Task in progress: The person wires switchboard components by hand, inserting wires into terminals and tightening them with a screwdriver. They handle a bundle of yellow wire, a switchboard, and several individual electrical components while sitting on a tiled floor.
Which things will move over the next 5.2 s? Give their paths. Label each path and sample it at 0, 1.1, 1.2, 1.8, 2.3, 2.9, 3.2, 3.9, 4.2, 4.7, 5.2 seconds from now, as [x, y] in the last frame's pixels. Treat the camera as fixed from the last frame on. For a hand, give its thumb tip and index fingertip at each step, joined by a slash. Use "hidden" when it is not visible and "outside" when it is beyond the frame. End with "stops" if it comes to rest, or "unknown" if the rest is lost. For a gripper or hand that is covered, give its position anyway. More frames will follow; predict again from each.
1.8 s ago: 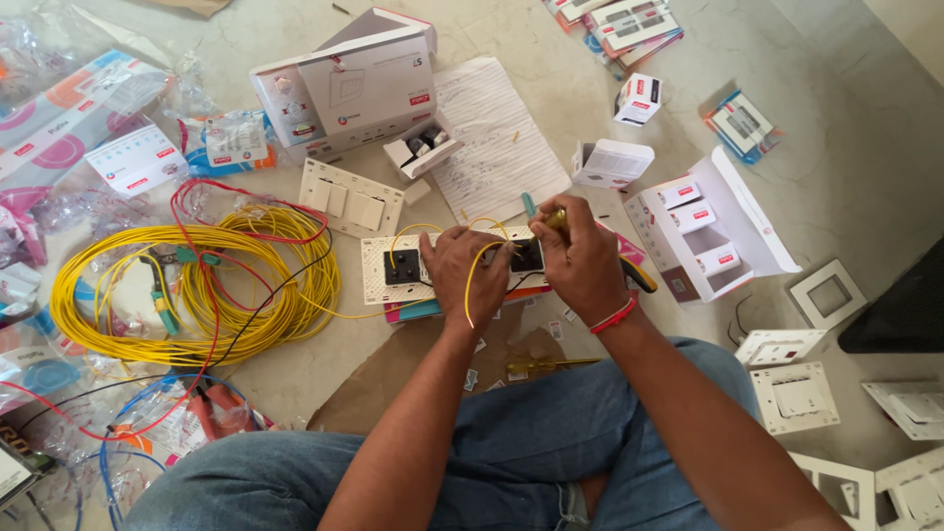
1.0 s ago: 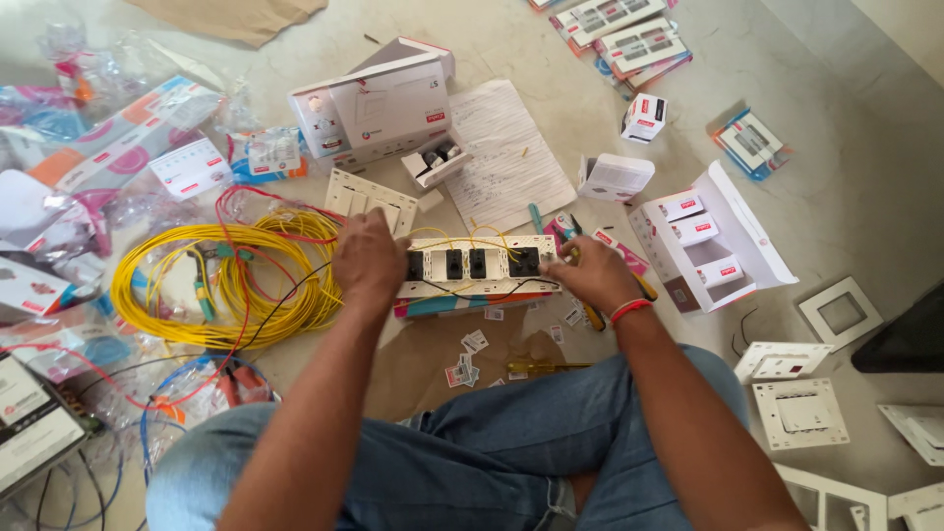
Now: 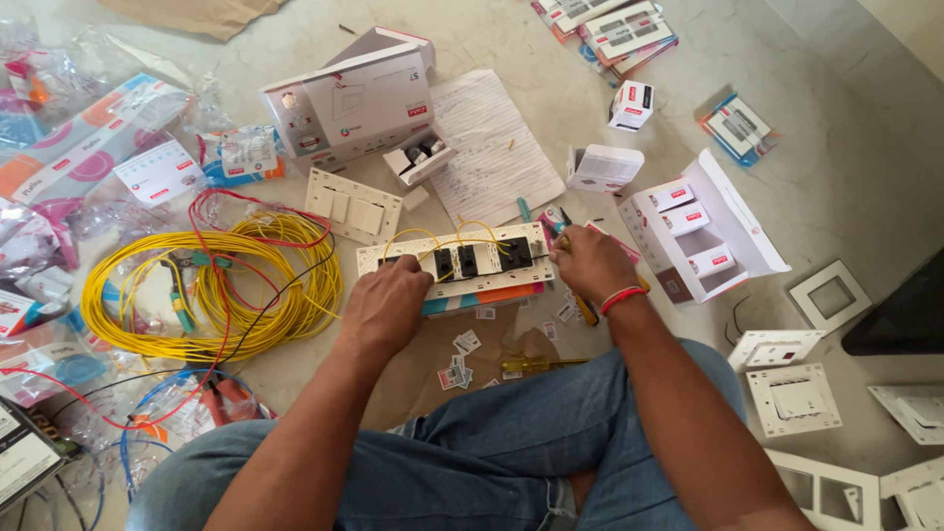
long white switchboard: [456, 263] [466, 224] [468, 220] [440, 214] [431, 208] [466, 206] [469, 203] [466, 209] [454, 192] [444, 187] [410, 200]
yellow-handled screwdriver: [561, 245] [607, 223] [605, 225] [572, 261] [574, 246] [605, 230] [605, 227] [595, 224] [585, 266] [577, 273] [571, 284]
left hand: [412, 295]/[424, 291] [369, 240]/[360, 236] [370, 232]/[370, 220] [332, 196]/[342, 177] [336, 201]/[334, 190] [385, 230]/[375, 209] [391, 231]/[378, 214] [401, 230]/[393, 213] [429, 240]/[408, 209] [450, 261]/[417, 195] [442, 254]/[446, 251]
right hand: [553, 253]/[560, 251] [567, 229]/[577, 214] [571, 226]/[582, 214] [536, 251]/[557, 244] [534, 239]/[566, 212] [569, 222]/[565, 201] [569, 219]/[569, 192] [570, 207]/[557, 212] [570, 214]/[552, 209] [564, 222]/[541, 214] [559, 240]/[528, 221]

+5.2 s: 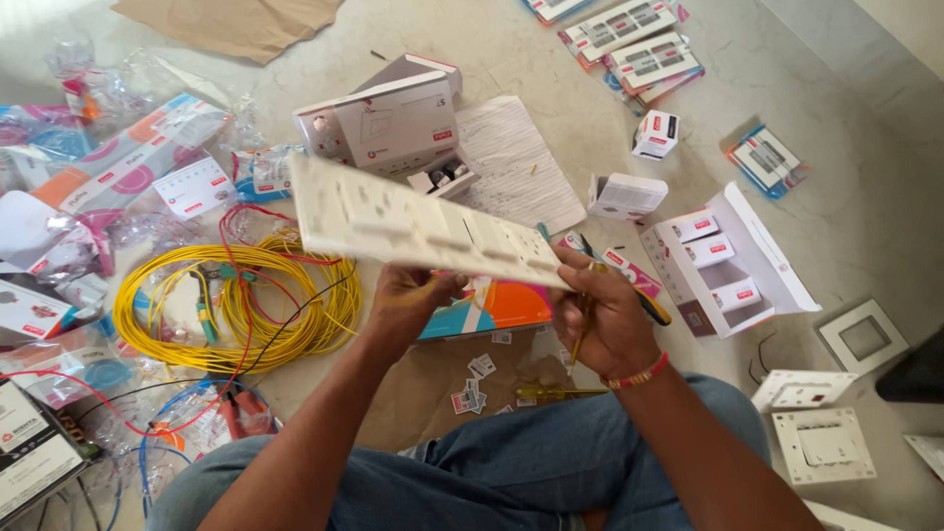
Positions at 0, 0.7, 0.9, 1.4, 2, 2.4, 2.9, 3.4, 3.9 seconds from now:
long white switchboard: [428, 224] [436, 242] [439, 239] [442, 208] [443, 215] [478, 227] [471, 202] [433, 234] [450, 210]
yellow-handled screwdriver: [586, 313] [589, 312] [581, 315] [544, 298] [559, 310] [563, 359] [538, 337] [516, 317] [524, 311]
left hand: [458, 276]/[462, 273] [474, 290]/[474, 275] [473, 276]/[478, 262] [455, 259]/[454, 276] [431, 252]/[446, 252] [456, 274]/[471, 276] [484, 291]/[462, 233] [450, 295]/[451, 264] [465, 277]/[463, 251]
right hand: [574, 268]/[544, 247] [577, 265]/[548, 245] [568, 260]/[544, 244] [506, 306]/[510, 304] [566, 253]/[515, 295] [532, 311]/[488, 304] [477, 340]/[524, 251] [483, 346]/[475, 315] [489, 331]/[478, 324]

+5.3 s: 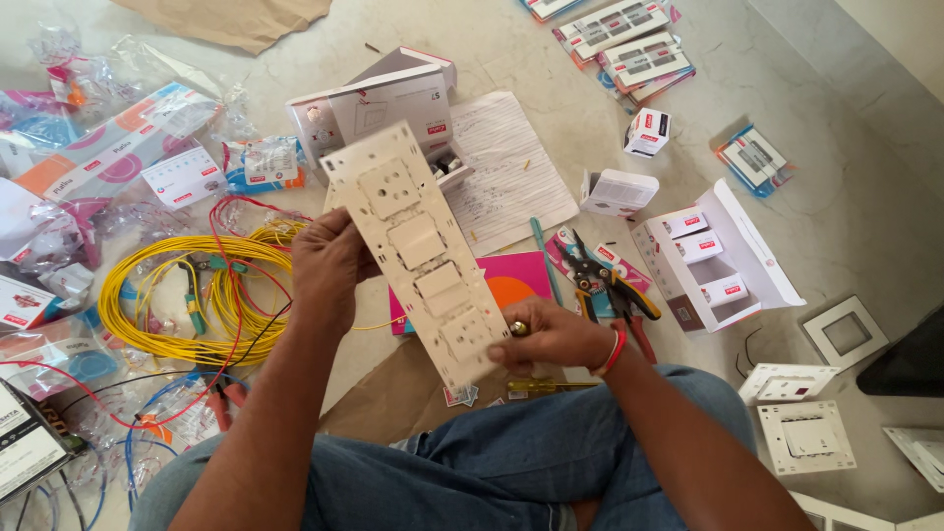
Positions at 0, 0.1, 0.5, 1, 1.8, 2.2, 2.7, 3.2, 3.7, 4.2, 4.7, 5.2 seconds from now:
long white switchboard: [419, 254] [400, 243] [414, 292] [395, 271] [411, 248] [419, 235] [361, 203] [414, 223] [444, 257] [440, 285] [428, 299] [464, 271]
yellow-handled screwdriver: [518, 327] [525, 315] [561, 278] [530, 299] [516, 309] [535, 287] [547, 280] [540, 285] [580, 304] [575, 299] [579, 264] [607, 262]
left hand: [368, 216]/[384, 212] [351, 205]/[367, 202] [319, 196]/[402, 216] [295, 201]/[411, 210] [404, 231]/[402, 221] [418, 243]/[426, 238] [353, 214]/[363, 212] [409, 243]/[411, 238] [426, 247]/[424, 232] [436, 263]/[436, 247] [432, 261]/[435, 247] [156, 257]/[157, 252]
right hand: [490, 355]/[497, 362] [499, 319]/[500, 303] [551, 264]/[541, 226] [500, 300]/[523, 302] [482, 323]/[495, 332] [505, 298]/[497, 304] [516, 284]/[522, 263] [511, 298]/[506, 299] [566, 228]/[542, 250] [567, 237]/[533, 266] [555, 249]/[542, 275] [583, 240]/[568, 265]

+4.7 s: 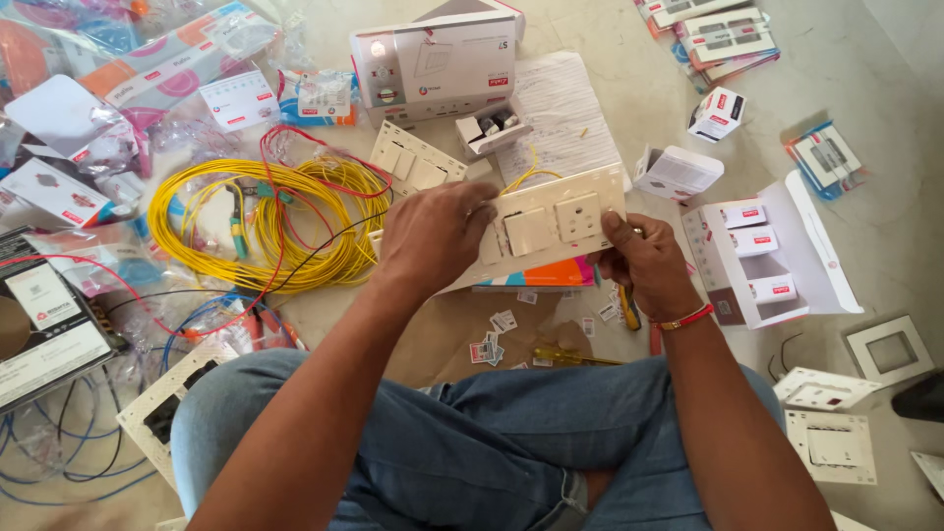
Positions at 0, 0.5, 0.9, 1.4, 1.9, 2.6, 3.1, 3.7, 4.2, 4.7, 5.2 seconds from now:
long white switchboard: [504, 233] [532, 212] [529, 212] [728, 212] [911, 504] [818, 486] stops
six-socket white switchboard: [170, 413] [170, 413] [170, 413] [181, 413] [399, 304] [517, 260] [511, 209] [573, 182] [537, 247] [517, 261] [515, 262]
yellow-handled screwdriver: [634, 233] [664, 234] [663, 231] hidden hidden [713, 237] [631, 282] [692, 204] [646, 217] [611, 227] [554, 265]
left hand: [487, 210]/[491, 197] [222, 166]/[223, 162] [176, 390]/[168, 402] [197, 391]/[186, 396] [252, 267]/[235, 262] [465, 191]/[474, 202] [443, 179]/[456, 192] [457, 270]/[458, 249] [352, 162]/[350, 164] [457, 249]/[453, 246] [468, 258]/[470, 252]
right hand: [612, 215]/[592, 241] [642, 209]/[621, 234] [641, 208]/[622, 236] [858, 258]/[823, 259] [910, 511]/[880, 513] [675, 220]/[667, 215] [598, 230]/[577, 246] [659, 194]/[653, 175] [616, 213]/[609, 201] [586, 226]/[593, 223] [514, 266]/[515, 244]

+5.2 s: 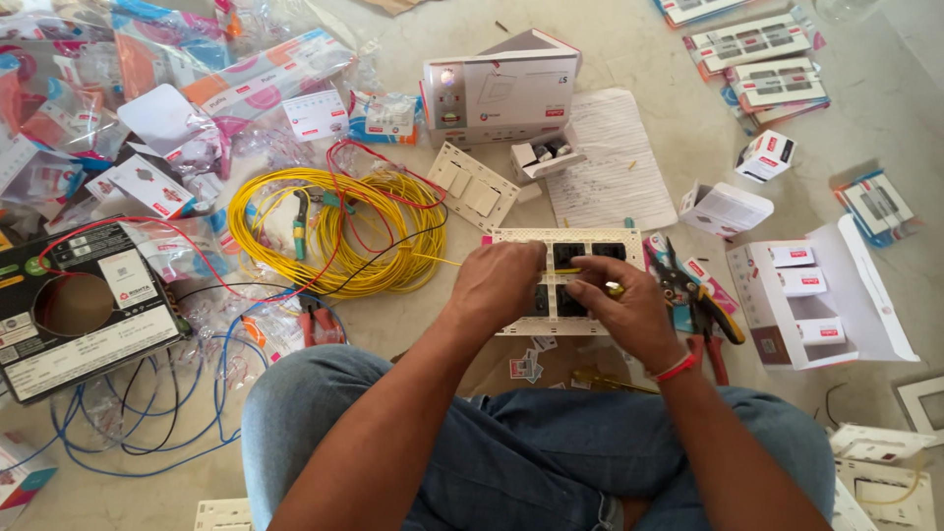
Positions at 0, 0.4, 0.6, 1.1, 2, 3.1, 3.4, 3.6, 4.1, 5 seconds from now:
yellow-handled screwdriver: [612, 288] [591, 289] [596, 290] [717, 266] [593, 312] [642, 292] [640, 289] [644, 287] [647, 287] [638, 283]
small yellow wire coil: [383, 232] [383, 232] [383, 232] [329, 215] [321, 215] [330, 248] [345, 242] [337, 229] [314, 237] [323, 211]
large yellow wire coil: [317, 232] [317, 232] [317, 232] [317, 232] [317, 232] [317, 232] [317, 232] [245, 225] [245, 218] [229, 115]
red wire: [341, 204] [341, 204] [341, 204] [341, 204] [341, 204] [341, 204] [341, 204] [306, 144] [321, 147] [257, 45]
left hand: [529, 273]/[531, 268] [475, 284]/[484, 278] [421, 265]/[423, 267] [325, 246]/[327, 247] [372, 198]/[374, 204] [314, 181]/[273, 207] [387, 239]/[346, 193] [353, 191]/[341, 198] [295, 166]/[281, 189] [256, 144]/[171, 107]
right hand: [573, 285]/[574, 265] [570, 284]/[577, 282] [574, 281]/[584, 283] [685, 256]/[688, 259] [566, 326]/[576, 316] [615, 289]/[619, 282] [611, 286]/[616, 281] [615, 285]/[618, 279] [619, 283]/[623, 276] [609, 277]/[612, 270]

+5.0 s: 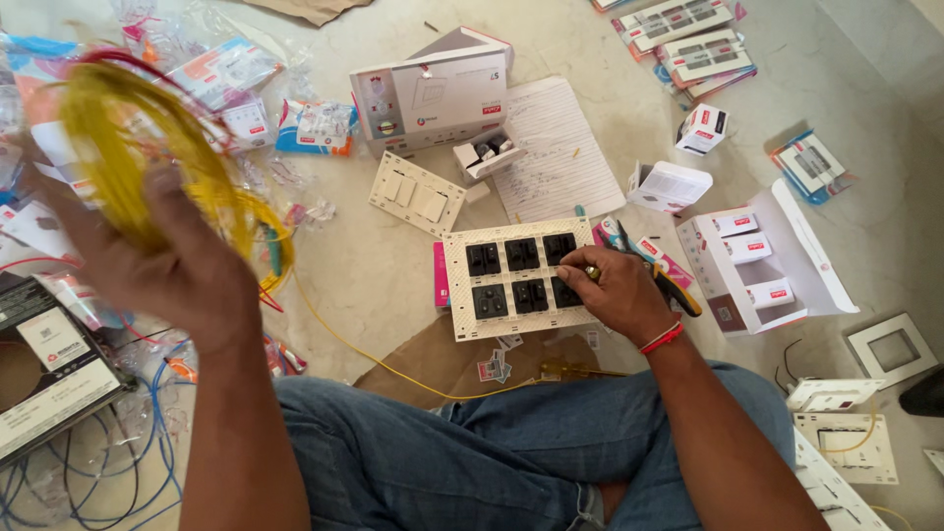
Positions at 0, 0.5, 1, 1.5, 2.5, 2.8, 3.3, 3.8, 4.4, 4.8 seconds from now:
yellow-handled screwdriver: [590, 271] [553, 275] [449, 267] [466, 269] [506, 275] [509, 274] [527, 249] [482, 249] [364, 281] [399, 312]
small yellow wire coil: [258, 243] [386, 282] [404, 284] [396, 316] [406, 263] [404, 258] [398, 230] [64, 120] [2, 156] [15, 145]
large yellow wire coil: [147, 155] [192, 244] stops
green-handled wire cutter: [271, 248] [271, 248] [271, 248] [271, 248] [271, 248] [271, 248] [271, 248] [271, 248] [325, 294] [359, 330]
red wire: [162, 81] [315, 181] [324, 192] [272, 175] [162, 242] stops
left hand: [172, 185]/[71, 157] [392, 280]/[335, 239] [312, 242]/[319, 255] [229, 176]/[239, 175] [379, 213]/[363, 180] [371, 214]/[366, 183] [347, 194]/[342, 168] [65, 192]/[70, 167] outside/[6, 176] outside/[13, 207]
right hand: [562, 269]/[564, 262] [518, 271]/[517, 266] [418, 272]/[408, 268] [436, 296]/[422, 300] [484, 256]/[460, 246] [470, 263]/[454, 247] [484, 249]/[475, 224] [436, 252]/[438, 231] [355, 317]/[369, 283] [392, 326]/[408, 320]

